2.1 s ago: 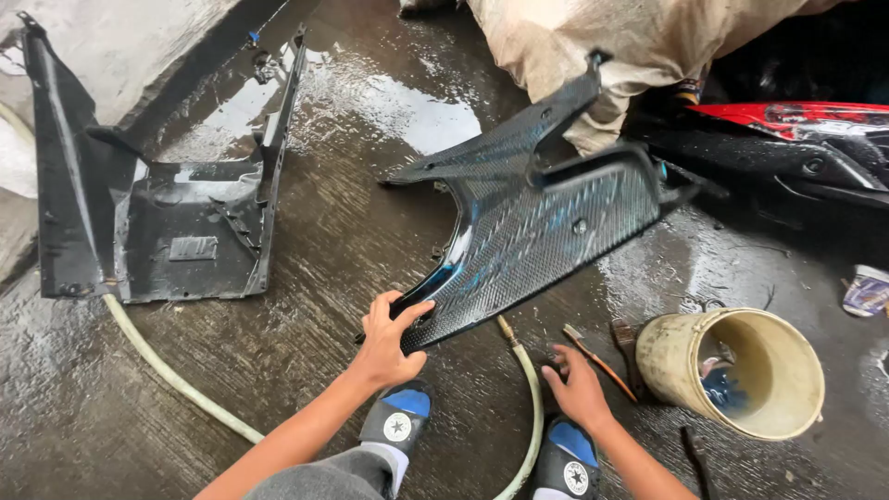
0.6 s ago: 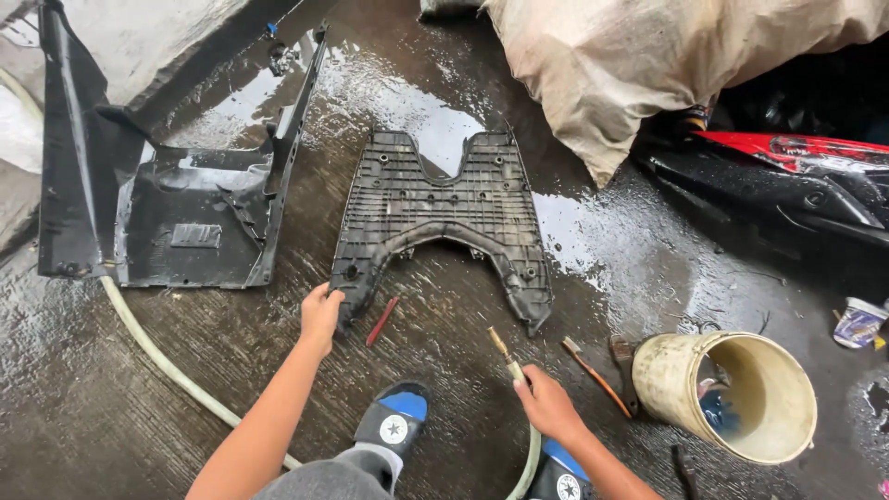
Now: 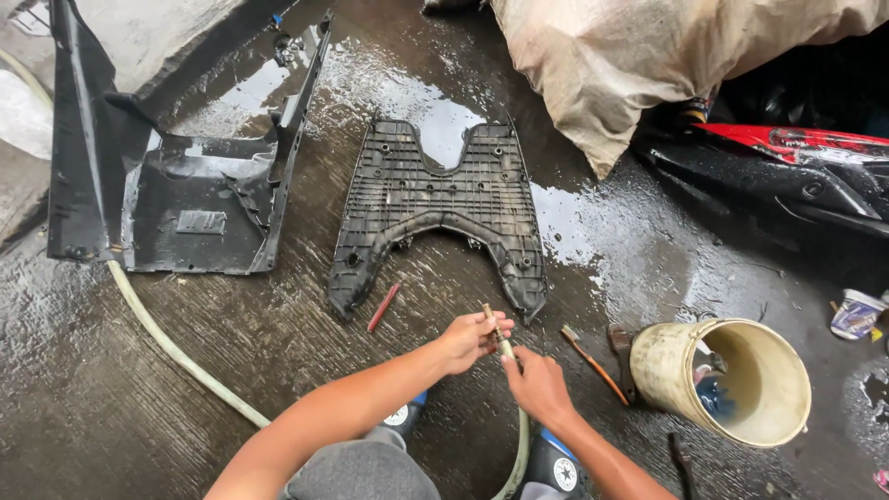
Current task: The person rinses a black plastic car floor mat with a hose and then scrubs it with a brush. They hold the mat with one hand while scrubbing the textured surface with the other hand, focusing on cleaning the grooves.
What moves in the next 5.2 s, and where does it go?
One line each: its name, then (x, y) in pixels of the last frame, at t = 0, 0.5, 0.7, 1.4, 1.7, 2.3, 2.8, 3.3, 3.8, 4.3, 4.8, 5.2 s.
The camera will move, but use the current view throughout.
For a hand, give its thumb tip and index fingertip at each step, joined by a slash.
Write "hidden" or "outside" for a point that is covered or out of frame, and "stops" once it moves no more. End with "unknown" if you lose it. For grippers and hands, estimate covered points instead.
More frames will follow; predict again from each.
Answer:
black plastic floor mat: (440, 196) (440, 196) (440, 196) (437, 183) (437, 189) (447, 199) (454, 200) (441, 216) (432, 243) stops
pale green hose with brass nozzle: (522, 403) (518, 404) (518, 402) (557, 385) (553, 370) (527, 310) (472, 332) (455, 351) (445, 335) (434, 313) (456, 322) (496, 337)
left hand: (493, 319)/(503, 317) (488, 317)/(500, 317) (493, 318)/(491, 323) (361, 282)/(330, 257) (361, 291)/(332, 268) (379, 292)/(363, 287) (386, 298)/(374, 282) (398, 316)/(358, 284) (370, 341)/(339, 303) stops
right hand: (509, 362)/(511, 361) (504, 361)/(506, 364) (503, 360)/(508, 371) (548, 348)/(552, 355) (544, 331)/(548, 342) (520, 270)/(521, 290) (444, 293)/(452, 307) (425, 316)/(433, 326) (417, 291)/(425, 302) (413, 267)/(417, 274) (445, 274)/(442, 292) (483, 287)/(489, 291)

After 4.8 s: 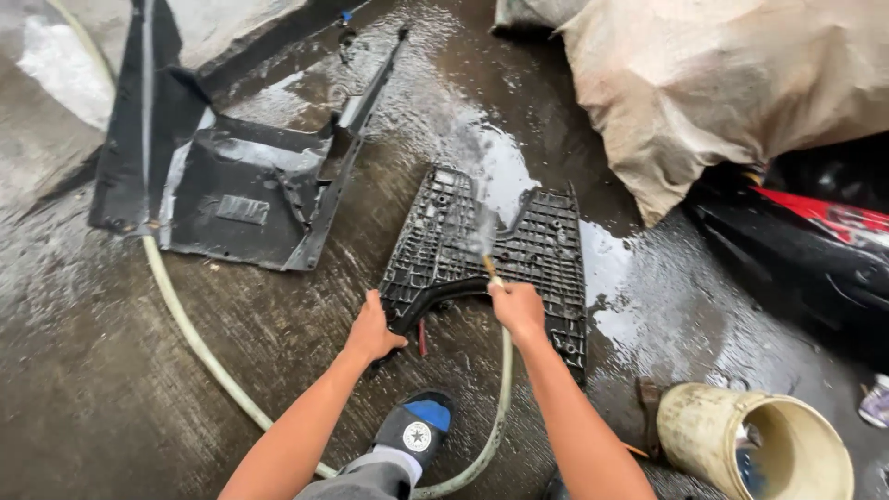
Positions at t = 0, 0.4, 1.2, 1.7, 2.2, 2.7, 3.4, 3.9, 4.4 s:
black plastic floor mat: (493, 254) (490, 258) (496, 260) (490, 256) (490, 256) (490, 256) (495, 260) (489, 268) (532, 251)
pale green hose with brass nozzle: (507, 336) (558, 358) (609, 384) (543, 398) (536, 398) (534, 395) (539, 382) (423, 303) (423, 303)
left hand: (405, 344)/(378, 299) (407, 344)/(379, 299) (441, 320)/(417, 275) (481, 293)/(476, 306) (479, 295)/(486, 292) (481, 296)/(485, 294) (422, 324)/(388, 274) (523, 461)/(554, 440) (506, 446)/(507, 407)
right hand: (499, 285)/(493, 303) (534, 305)/(536, 310) (575, 334)/(576, 338) (493, 341)/(492, 338) (499, 340)/(497, 334) (497, 336)/(494, 325) (489, 350)/(489, 331) (579, 291)/(588, 288) (643, 296)/(646, 297)

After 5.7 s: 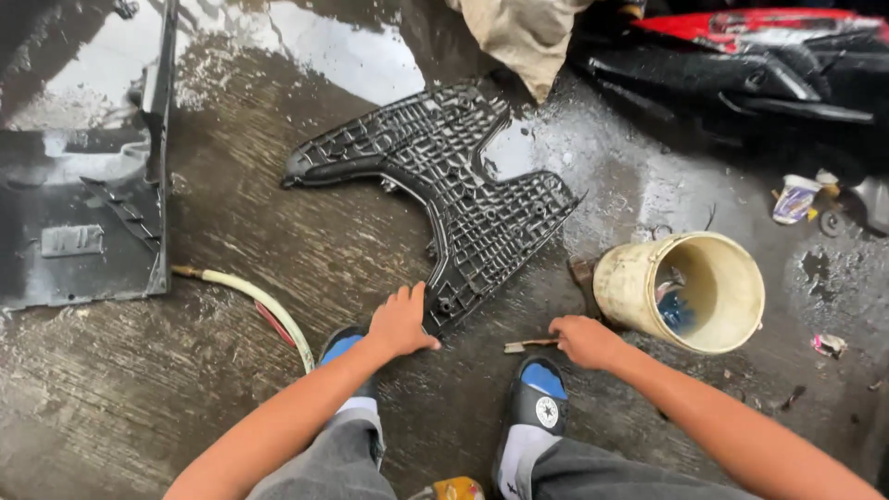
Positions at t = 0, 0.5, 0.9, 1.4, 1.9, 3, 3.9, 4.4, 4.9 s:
black plastic floor mat: (451, 174) (444, 153) (452, 159) (469, 165) (470, 168) (468, 173) (466, 167) (464, 167) (472, 167)
orange toothbrush: (545, 342) (531, 327) (539, 321) (507, 304) (492, 280) (481, 291) (479, 278) (488, 248) (472, 314)
left hand: (437, 347)/(418, 284) (445, 315)/(439, 272) (435, 329)/(442, 282) (434, 338)/(429, 295) (438, 337)/(419, 321) (436, 334)/(427, 300) (436, 334)/(440, 294) (435, 332)/(438, 293) (440, 335)/(430, 289)
right hand: (560, 342)/(554, 334) (558, 289)/(562, 273) (554, 328)/(561, 322) (524, 308)/(529, 303) (512, 277)/(517, 273) (500, 291)/(501, 295) (498, 289)/(495, 285) (507, 257)/(507, 254) (493, 319)/(497, 321)

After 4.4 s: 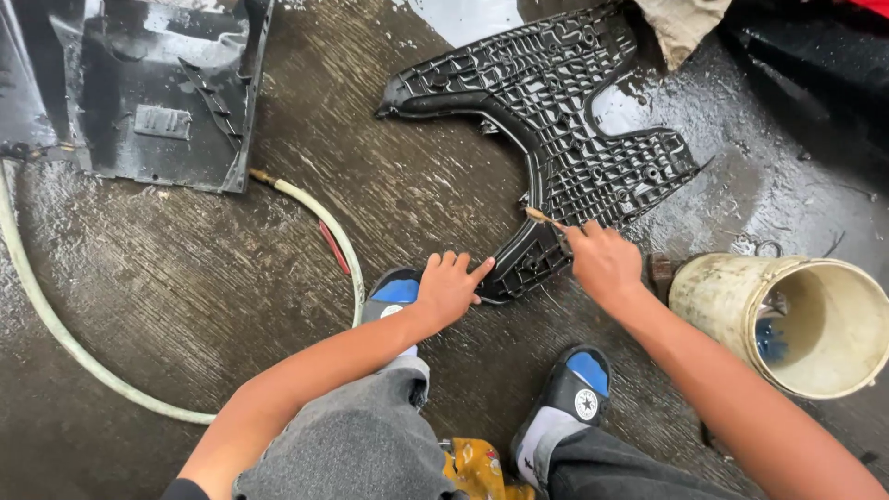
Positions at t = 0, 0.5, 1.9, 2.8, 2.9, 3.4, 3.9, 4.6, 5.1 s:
orange toothbrush: (558, 225) (522, 288) (563, 297) (588, 280) (575, 287) (567, 285) (557, 278) (552, 279) (568, 282)
right hand: (577, 239)/(578, 236) (543, 300)/(547, 302) (583, 304)/(589, 305) (605, 289)/(610, 287) (590, 295)/(594, 295) (582, 292)/(589, 292) (577, 281)/(581, 280) (569, 283)/(578, 286) (583, 291)/(590, 292)

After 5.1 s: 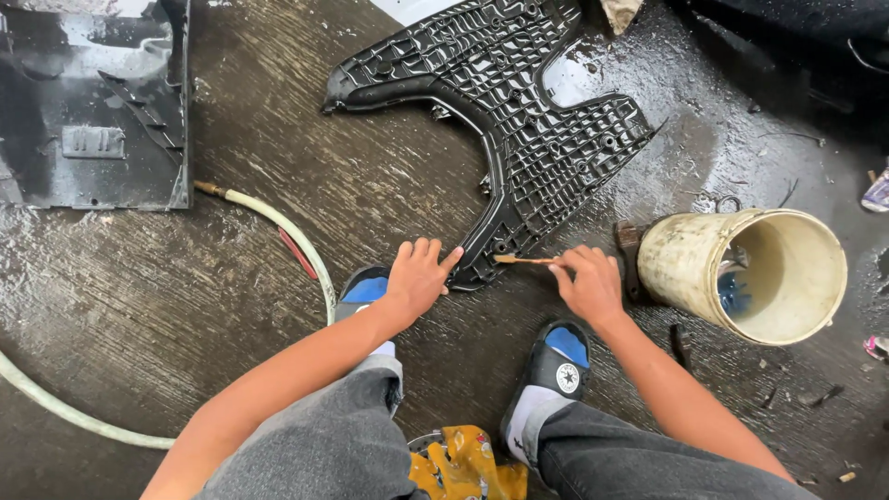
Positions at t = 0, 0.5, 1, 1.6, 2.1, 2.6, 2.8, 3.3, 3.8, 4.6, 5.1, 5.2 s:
orange toothbrush: (536, 260) (516, 268) (518, 253) (535, 246) (528, 254) (537, 271) (529, 279) (537, 281) (522, 277) (514, 275) (524, 273) (517, 278)
right hand: (552, 268)/(559, 267) (528, 284)/(536, 281) (531, 272)/(539, 276) (548, 262)/(554, 265) (537, 272)/(545, 271) (545, 290)/(551, 290) (534, 299)/(540, 300) (541, 302)/(549, 300) (521, 279)/(511, 282) (515, 278)/(503, 283) (525, 276)/(513, 280) (518, 287)/(506, 292)

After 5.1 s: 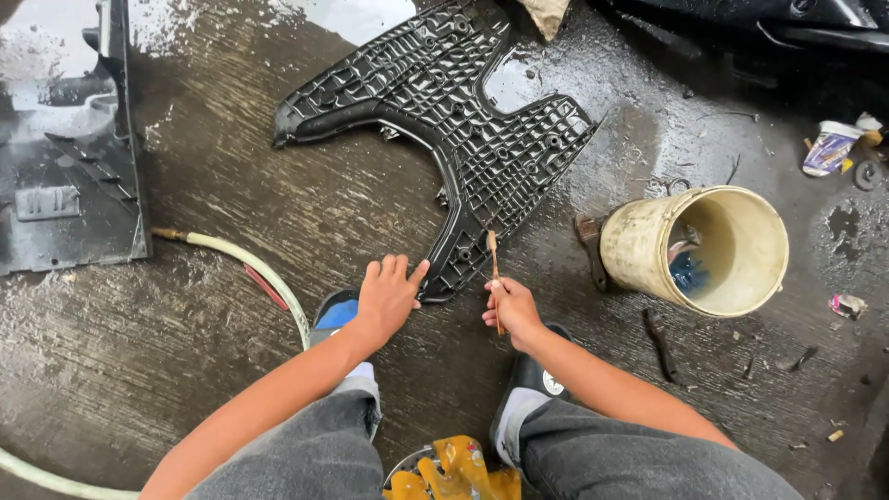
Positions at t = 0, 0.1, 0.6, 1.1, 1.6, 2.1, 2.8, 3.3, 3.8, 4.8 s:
orange toothbrush: (496, 279) (490, 285) (503, 272) (487, 241) (490, 254) (499, 249) (486, 267) (493, 246) (488, 258) (514, 252)
right hand: (498, 282)/(487, 288) (492, 293)/(482, 300) (506, 283)/(497, 289) (494, 254)/(491, 256) (498, 268)/(495, 272) (503, 263)/(497, 273) (486, 282)/(478, 288) (494, 257)/(486, 267) (492, 272)/(485, 285) (527, 253)/(531, 254)

